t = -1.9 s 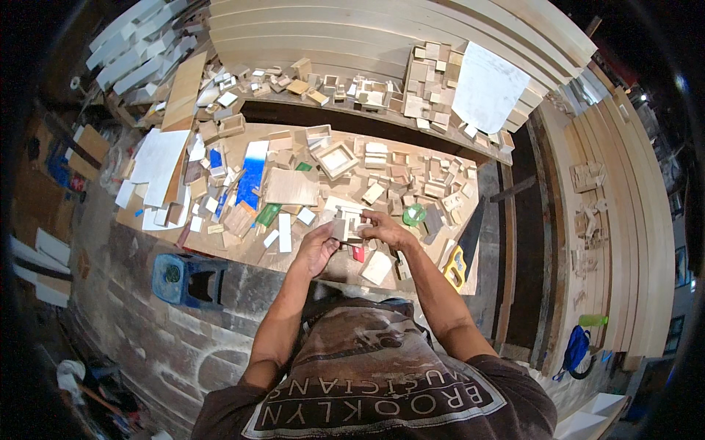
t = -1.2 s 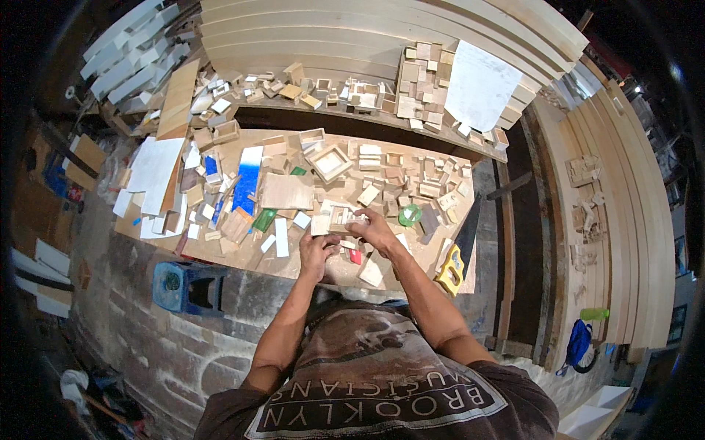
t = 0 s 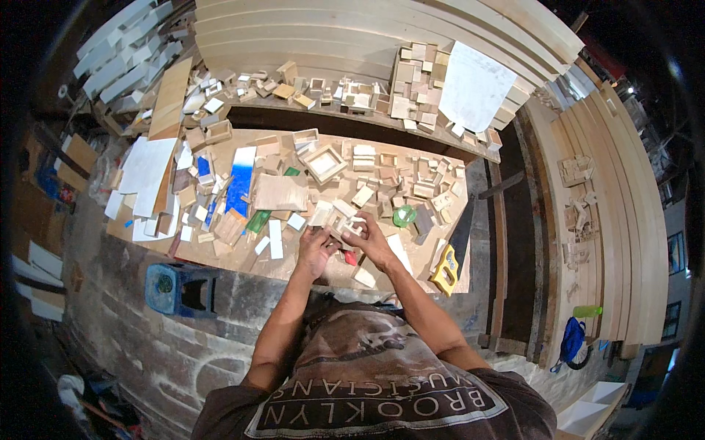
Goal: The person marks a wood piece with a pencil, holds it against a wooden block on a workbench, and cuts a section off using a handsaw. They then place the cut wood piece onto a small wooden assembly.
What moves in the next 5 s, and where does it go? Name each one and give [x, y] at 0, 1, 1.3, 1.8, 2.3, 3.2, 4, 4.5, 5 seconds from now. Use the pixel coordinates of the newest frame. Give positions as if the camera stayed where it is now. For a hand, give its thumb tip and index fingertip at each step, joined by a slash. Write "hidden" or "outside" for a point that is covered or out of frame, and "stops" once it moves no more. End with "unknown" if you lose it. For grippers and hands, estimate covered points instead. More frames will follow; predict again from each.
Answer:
small wooden box assembly: [343, 223] [342, 222] [341, 223] [339, 222] [340, 221] [324, 220] stops
flat rectangular light wood piece: [321, 214] [345, 218] [343, 219] [342, 219] [343, 218] [387, 223] [392, 229] [382, 236] [377, 231]
left hand: [328, 228]/[325, 218] [340, 233]/[329, 215] [339, 234]/[329, 216] [338, 235]/[328, 216] [338, 237]/[329, 218] [313, 220]/[306, 214] [375, 236]/[380, 227] [310, 219]/[296, 210] [335, 225]/[318, 217]
right hand: [345, 233]/[353, 215] [349, 236]/[349, 218] [345, 234]/[346, 219] [342, 233]/[344, 219] [345, 236]/[345, 222] [399, 220]/[386, 208] [401, 236]/[406, 220] [388, 239]/[392, 234] [387, 231]/[376, 232]

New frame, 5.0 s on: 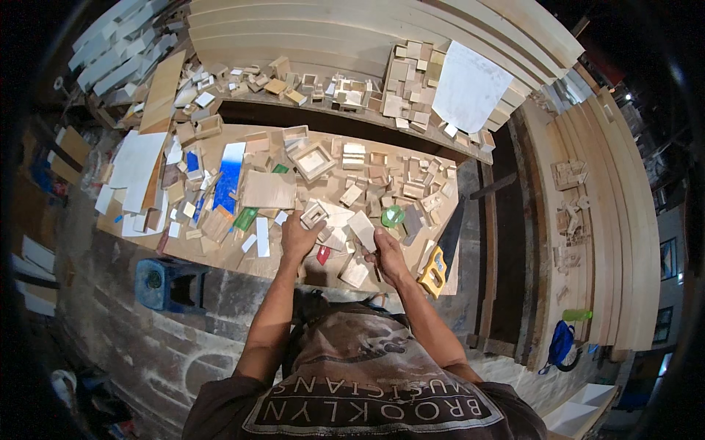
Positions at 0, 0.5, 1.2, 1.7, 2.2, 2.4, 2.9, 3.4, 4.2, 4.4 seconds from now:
small wooden box assembly: [314, 216] [315, 213] [327, 214] [326, 212] [327, 213] [324, 212] [334, 211] [339, 206] [345, 205] [347, 206]
flat rectangular light wood piece: [363, 231] [362, 224] [331, 223] [331, 220] [331, 220] [331, 218] [342, 220] [353, 217] [361, 220] [362, 223]
left hand: [322, 223]/[305, 215] [320, 221]/[306, 208] [322, 231]/[312, 213] [324, 230]/[313, 213] [325, 223]/[314, 214] [326, 224]/[315, 216] [339, 226]/[323, 213] [345, 222]/[326, 217] [348, 227]/[336, 217] [346, 228]/[336, 219]
right hand: [374, 231]/[363, 232] [366, 232]/[364, 222] [334, 237]/[333, 221] [333, 232]/[331, 217] [333, 234]/[333, 221] [333, 238]/[332, 224] [347, 233]/[358, 213] [342, 235]/[370, 206] [368, 227]/[374, 209] [365, 224]/[366, 216]

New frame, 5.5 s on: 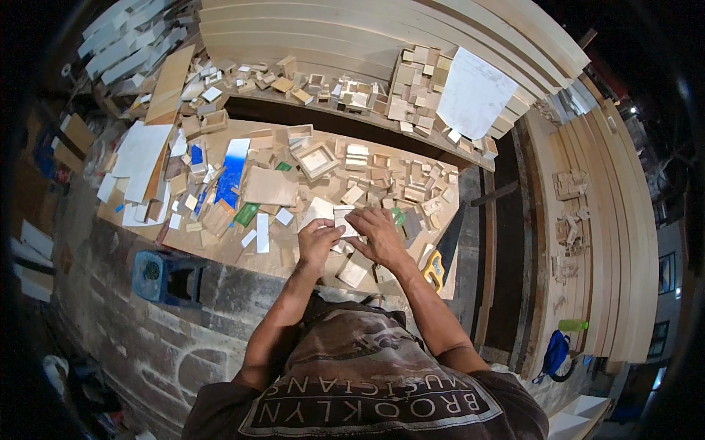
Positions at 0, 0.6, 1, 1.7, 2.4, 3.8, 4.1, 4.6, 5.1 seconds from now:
small wooden box assembly: [345, 218] [340, 220] [342, 222] [318, 235] [336, 263] [349, 248] [350, 244] [331, 224] [317, 216]
flat rectangular light wood piece: [352, 224] [349, 226] [351, 232] [316, 250] [328, 302] [344, 281] [344, 270] [365, 230] [378, 231]
dark green pencil: [374, 254] [374, 254] [374, 254] [374, 254] [425, 244] [405, 261] [418, 260] [394, 230] [384, 257]
left hand: [343, 227]/[334, 225] [339, 231]/[330, 228] [336, 235]/[327, 221] [303, 255]/[307, 234] [295, 259]/[317, 248] [318, 272]/[337, 241] [328, 259]/[332, 231] [330, 232]/[326, 222] [321, 235]/[322, 223]
right hand: [351, 241]/[349, 219] [346, 244]/[345, 220] [390, 227]/[398, 215] [387, 258]/[389, 256] [423, 242]/[421, 241] [392, 264]/[388, 261] [407, 257]/[403, 264] [376, 237]/[373, 247] [379, 258]/[385, 230]

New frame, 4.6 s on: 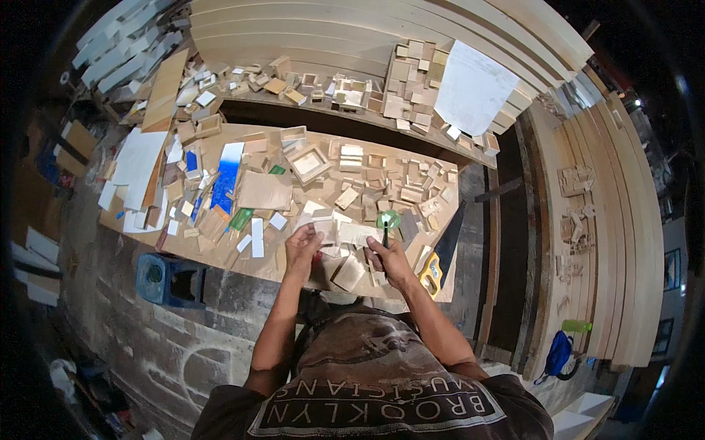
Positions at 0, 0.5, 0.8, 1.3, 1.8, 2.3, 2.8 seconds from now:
small wooden box assembly: [323, 229] [309, 220] [312, 217] stops
flat rectangular light wood piece: [357, 234] [370, 235] [368, 244] [357, 252] [346, 252] [338, 255] [404, 275]
dark green pencil: [386, 234] [375, 263] [392, 261] [381, 268] [371, 254] [362, 248] [362, 248]
handsaw with yellow handle: [441, 255] [441, 255] [441, 255] [441, 255] [441, 255] [457, 253] [478, 263]
left hand: [322, 236]/[319, 226] [315, 239]/[315, 227] [314, 238]/[317, 222] [345, 261]/[342, 256] [337, 255]/[340, 246] [333, 259]/[334, 247] [399, 282]/[397, 267]
right hand: [368, 241]/[365, 252] [372, 262]/[377, 234] [370, 259]/[378, 247] [361, 265]/[361, 263] [365, 261]/[371, 255] [416, 274]/[440, 274] [427, 290]/[441, 275]

